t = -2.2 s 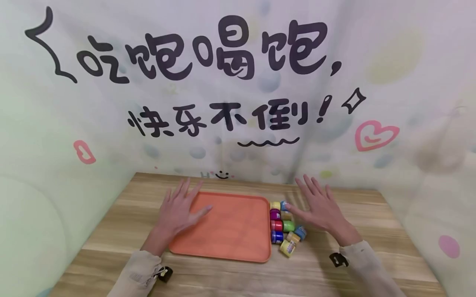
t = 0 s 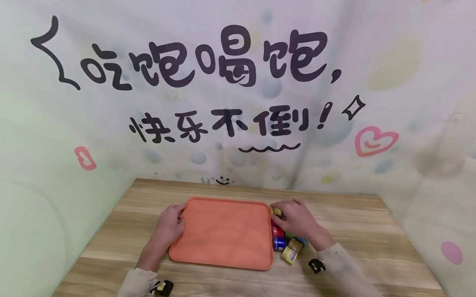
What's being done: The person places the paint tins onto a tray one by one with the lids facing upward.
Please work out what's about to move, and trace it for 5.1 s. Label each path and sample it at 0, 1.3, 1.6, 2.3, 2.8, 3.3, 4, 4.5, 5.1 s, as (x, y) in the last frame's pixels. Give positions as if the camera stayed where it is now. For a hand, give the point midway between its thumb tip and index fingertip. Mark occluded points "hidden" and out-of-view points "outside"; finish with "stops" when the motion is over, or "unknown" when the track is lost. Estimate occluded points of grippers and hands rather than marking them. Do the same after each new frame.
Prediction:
yellow paint tin: (277, 212) (280, 204) (280, 201) (275, 197) (265, 200) (252, 201) (239, 201) (231, 201) (221, 201)
right hand: (270, 212) (272, 201) (273, 197) (268, 196) (260, 199) (248, 201) (234, 202) (227, 201) (218, 201)

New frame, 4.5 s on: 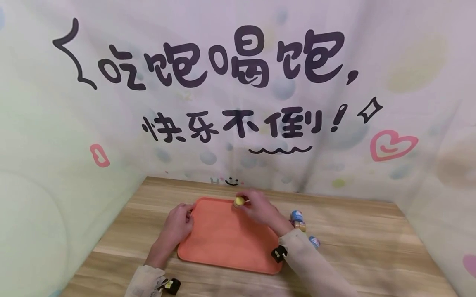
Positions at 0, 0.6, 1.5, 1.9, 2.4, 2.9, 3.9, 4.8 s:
yellow paint tin: (239, 202) (230, 202) (227, 204) stops
right hand: (236, 202) (227, 202) (230, 200) (244, 195) (268, 196) (283, 202) (294, 213) (295, 218)

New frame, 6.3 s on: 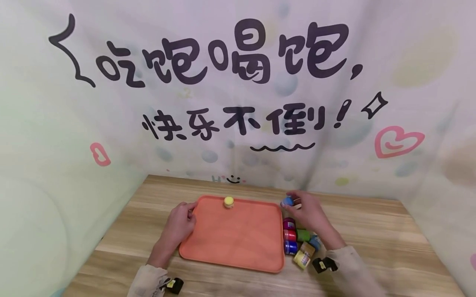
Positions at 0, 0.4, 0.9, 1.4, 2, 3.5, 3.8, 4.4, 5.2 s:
light blue paint tin: (288, 202) (277, 203) (259, 204) (247, 205) (241, 204) stops
right hand: (283, 200) (272, 202) (254, 203) (242, 206) (235, 204) (266, 198) (274, 202) (282, 214) (282, 220)

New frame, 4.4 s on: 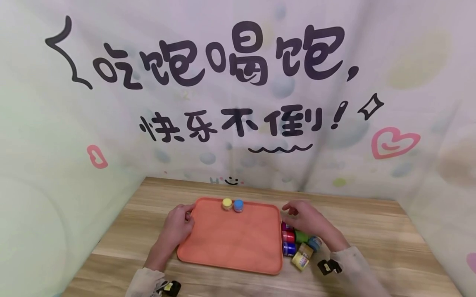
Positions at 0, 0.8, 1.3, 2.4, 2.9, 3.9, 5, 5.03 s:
purple paint tin: (286, 226) (287, 225) (287, 223) (279, 217) (266, 212) (253, 210) (251, 207) (251, 207)
right hand: (280, 215) (281, 221) (281, 221) (274, 216) (261, 212) (246, 210) (249, 203) (249, 203)

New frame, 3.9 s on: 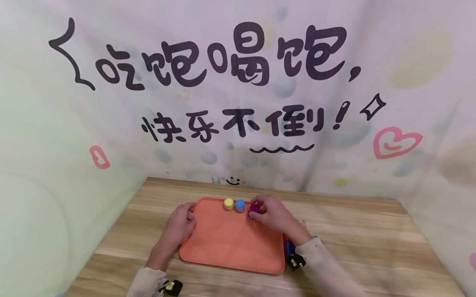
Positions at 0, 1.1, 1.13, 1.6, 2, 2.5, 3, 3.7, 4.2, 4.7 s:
right hand: (248, 210) (250, 204) (251, 204) (262, 204) (271, 206) (282, 213) (290, 222) (291, 220) (290, 221) (291, 217)

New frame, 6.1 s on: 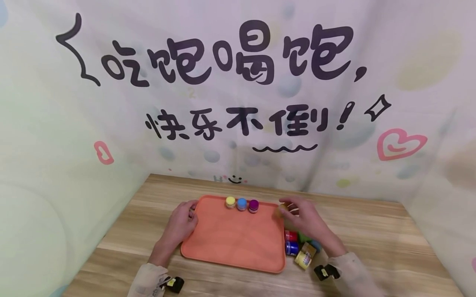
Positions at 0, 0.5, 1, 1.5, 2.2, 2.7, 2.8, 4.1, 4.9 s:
ochre paint tin: (280, 212) (274, 212) (266, 212) (266, 209) stops
right hand: (278, 206) (271, 208) (264, 208) (262, 206) (259, 206) (263, 203) (263, 203) (281, 217) (283, 227)

